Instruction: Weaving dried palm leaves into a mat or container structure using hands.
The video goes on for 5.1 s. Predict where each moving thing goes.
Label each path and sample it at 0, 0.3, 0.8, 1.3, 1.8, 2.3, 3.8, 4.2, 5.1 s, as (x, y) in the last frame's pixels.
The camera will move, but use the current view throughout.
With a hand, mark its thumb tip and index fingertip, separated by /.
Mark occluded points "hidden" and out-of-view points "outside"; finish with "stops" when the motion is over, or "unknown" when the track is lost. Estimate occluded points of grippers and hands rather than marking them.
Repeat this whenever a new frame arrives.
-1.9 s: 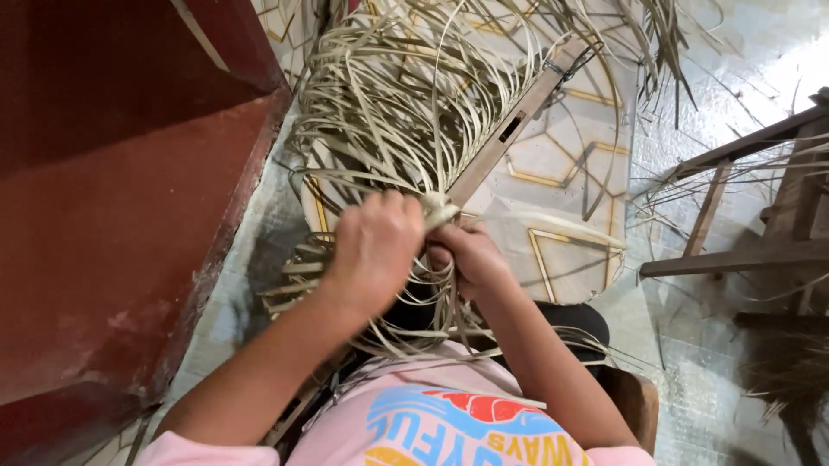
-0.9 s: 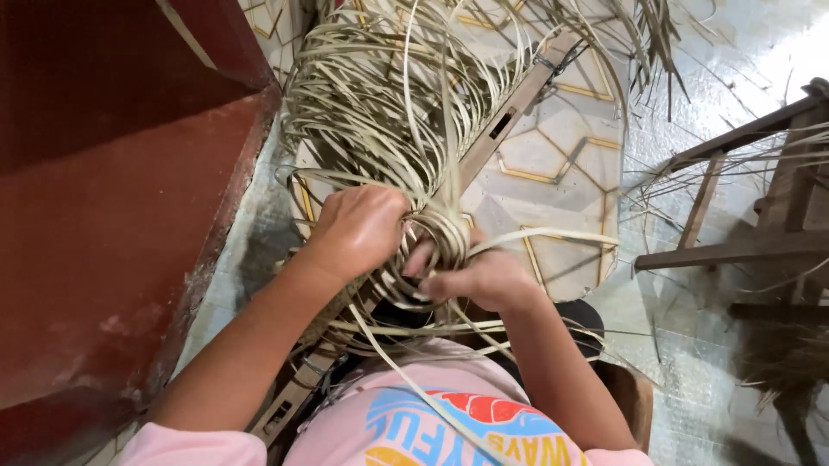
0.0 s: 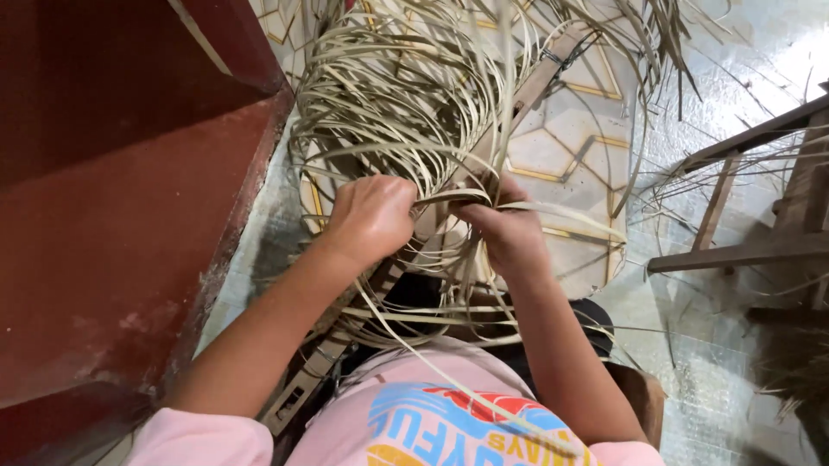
partly woven dried palm leaf strips: (414, 188) (416, 181) (418, 187) (428, 188) (410, 221) (411, 217) (395, 208) stops
left hand: (395, 217)/(397, 224) (394, 207)/(413, 214) (404, 215)/(403, 229) (427, 203)/(425, 209) (363, 71)/(371, 80) outside (336, 240)/(362, 241) (343, 253)/(349, 245) (383, 238)/(380, 246)
right hand: (443, 211)/(459, 188) (421, 206)/(438, 187) (475, 280)/(487, 221) (477, 261)/(456, 244) (553, 263)/(549, 258) (601, 278)/(602, 268) (411, 226)/(414, 195) (408, 222)/(408, 212) (420, 206)/(422, 204)

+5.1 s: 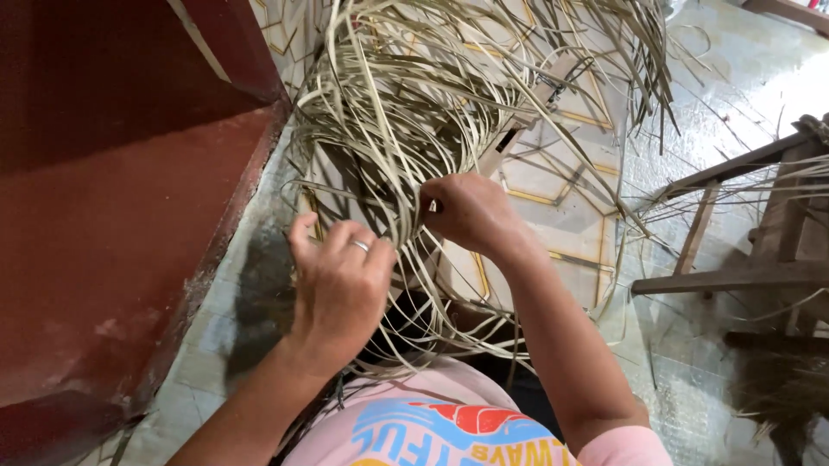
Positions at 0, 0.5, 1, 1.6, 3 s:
left hand: (387, 250)/(384, 259) (432, 281)/(450, 270) (399, 328)/(421, 327) (114, 332)/(138, 283) (391, 249)/(372, 248)
right hand: (422, 219)/(423, 218) (418, 210)/(422, 213) (593, 191)/(593, 188) (416, 235)/(417, 227) (429, 193)/(437, 157)

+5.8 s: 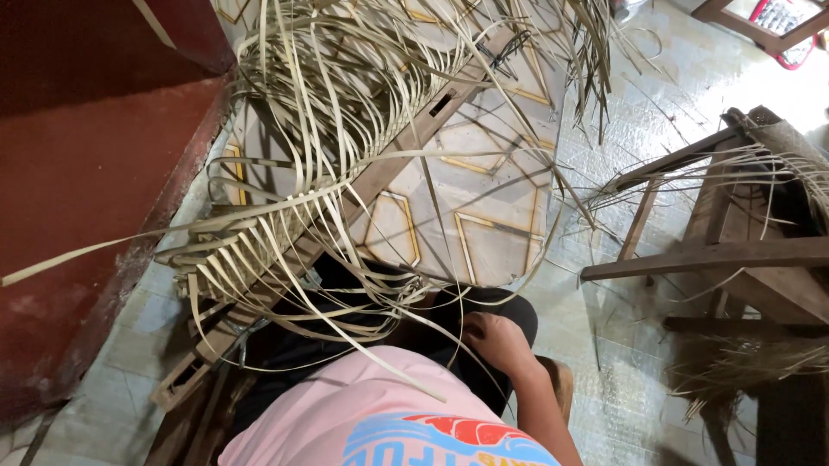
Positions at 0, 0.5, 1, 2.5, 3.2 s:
right hand: (468, 336)/(463, 324) (462, 338)/(458, 326) (461, 338)/(455, 331) (458, 225)/(456, 239) (429, 284)/(428, 284)

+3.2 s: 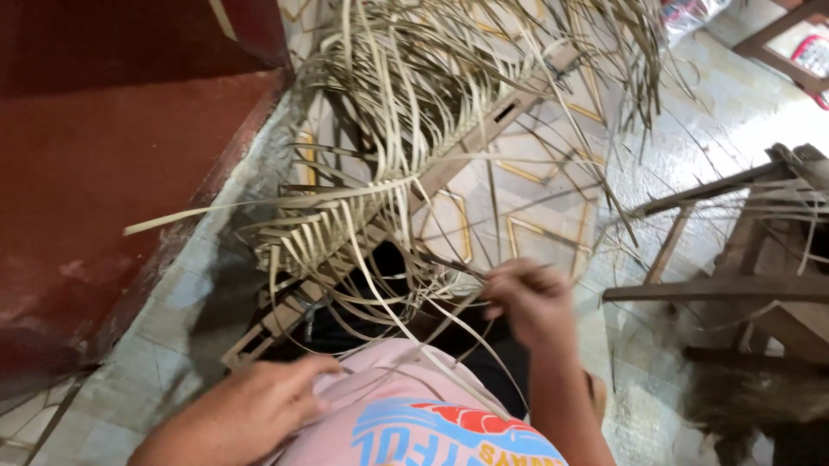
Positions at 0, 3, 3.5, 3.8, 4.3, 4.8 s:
partly woven dried palm leaf strips: (404, 175) (421, 164) (421, 164) (421, 164) (421, 164) (395, 160)
right hand: (493, 280)/(493, 280) (467, 332)/(461, 322) (463, 328)/(458, 319) (464, 332)/(460, 322) (531, 364)/(517, 357) (445, 229)/(441, 219)

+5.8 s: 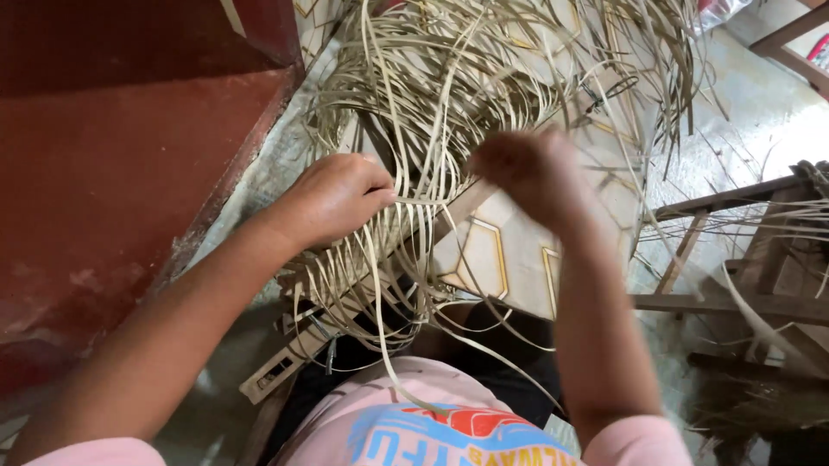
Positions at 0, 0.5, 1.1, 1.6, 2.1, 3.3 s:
partly woven dried palm leaf strips: (417, 197) (430, 200) (426, 215) (419, 224) stops
left hand: (392, 197)/(378, 216) (401, 212)/(385, 233) (404, 226)/(388, 248) (395, 234)/(362, 254) (406, 232)/(398, 243) (399, 235)/(395, 253)
right hand: (474, 163)/(470, 159) (438, 251)/(456, 207) (614, 326)/(601, 315) (648, 337)/(633, 324) (740, 308)/(733, 294) (441, 271)/(453, 268)

